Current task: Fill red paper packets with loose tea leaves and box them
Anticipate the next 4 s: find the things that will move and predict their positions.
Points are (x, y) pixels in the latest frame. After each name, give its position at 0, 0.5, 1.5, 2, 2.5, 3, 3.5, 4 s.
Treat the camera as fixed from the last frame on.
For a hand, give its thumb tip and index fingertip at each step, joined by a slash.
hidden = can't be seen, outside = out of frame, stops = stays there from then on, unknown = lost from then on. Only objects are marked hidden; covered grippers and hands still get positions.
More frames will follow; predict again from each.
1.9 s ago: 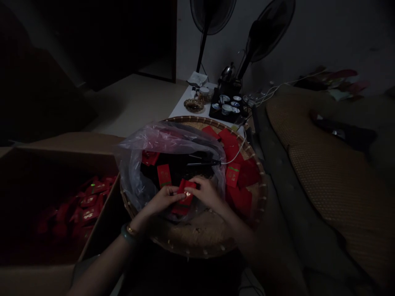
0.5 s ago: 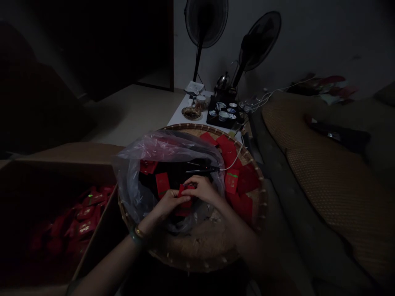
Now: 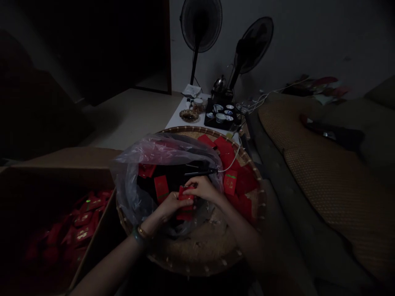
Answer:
red paper tea packet: (186, 202) (185, 198) (192, 189) stops
left hand: (194, 202)/(194, 200) (193, 195)/(192, 192) (201, 188)/(198, 188) (200, 192)/(198, 190) (202, 190)/(199, 187) (202, 189)/(199, 187) (201, 191)/(199, 188) (199, 190)/(197, 187)
right hand: (183, 193)/(183, 188) (196, 176)/(194, 163) (201, 183)/(197, 173) (202, 177)/(199, 166) (198, 181)/(196, 173) (199, 183)/(196, 175) (198, 182)/(196, 175) (195, 171)/(194, 160)

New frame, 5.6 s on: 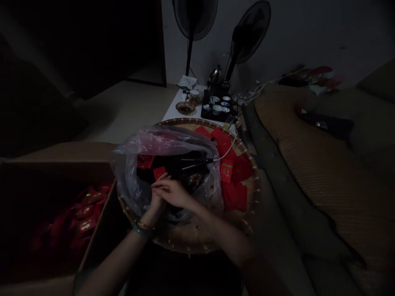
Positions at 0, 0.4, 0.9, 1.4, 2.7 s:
right hand: (153, 190)/(149, 187) (178, 190)/(175, 189) (168, 294)/(163, 289) unknown

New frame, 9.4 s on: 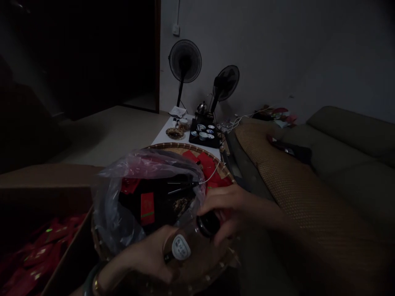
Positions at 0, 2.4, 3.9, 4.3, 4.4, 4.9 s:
red paper tea packet: (147, 208) (147, 208) (146, 204) (155, 208) (156, 210) (159, 218)
clear drinking bottle: (187, 242) (219, 144) hidden hidden hidden hidden
black bottle cap: (209, 223) (218, 140) hidden hidden hidden hidden
right hand: (215, 255)/(199, 218) (217, 149)/(221, 146) unknown

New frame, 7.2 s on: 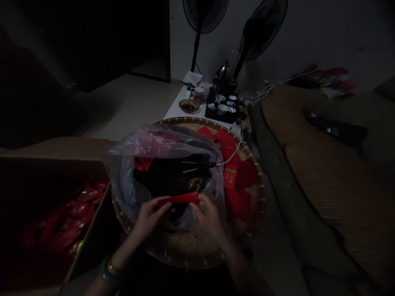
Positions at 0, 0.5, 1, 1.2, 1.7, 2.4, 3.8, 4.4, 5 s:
red paper tea packet: (182, 199) (180, 207) (177, 201) (166, 192) (155, 188) (157, 193) (168, 191) (169, 187) (174, 187)
left hand: (172, 203)/(174, 199) (163, 199)/(172, 193) (174, 203)/(180, 192) (167, 196)/(168, 186) (156, 193)/(151, 178) (157, 198)/(160, 186) (167, 189)/(173, 186) (168, 191)/(171, 180) (169, 193)/(173, 181)
right hand: (190, 204)/(188, 202) (184, 206)/(174, 204) (182, 196)/(168, 199) (195, 181)/(182, 183) (180, 198)/(173, 180) (171, 193)/(166, 183) (183, 193)/(181, 182) (179, 193)/(172, 184) (179, 192)/(173, 184)

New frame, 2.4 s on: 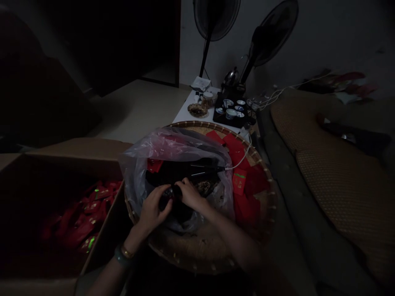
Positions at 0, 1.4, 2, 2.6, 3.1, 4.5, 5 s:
red paper tea packet: (169, 194) (178, 192) (179, 189) (184, 189) (183, 192) (172, 194) (168, 196)
left hand: (168, 199)/(171, 187) (177, 190)/(183, 189) (179, 193)/(181, 182) (180, 194)/(184, 183) (180, 194)/(184, 184) (177, 195)/(178, 184) (173, 197)/(174, 183)
right hand: (180, 195)/(175, 185) (194, 196)/(192, 185) (190, 196)/(183, 186) (189, 194)/(184, 186) (188, 194)/(184, 192) (189, 204)/(180, 196) (184, 207)/(180, 197)

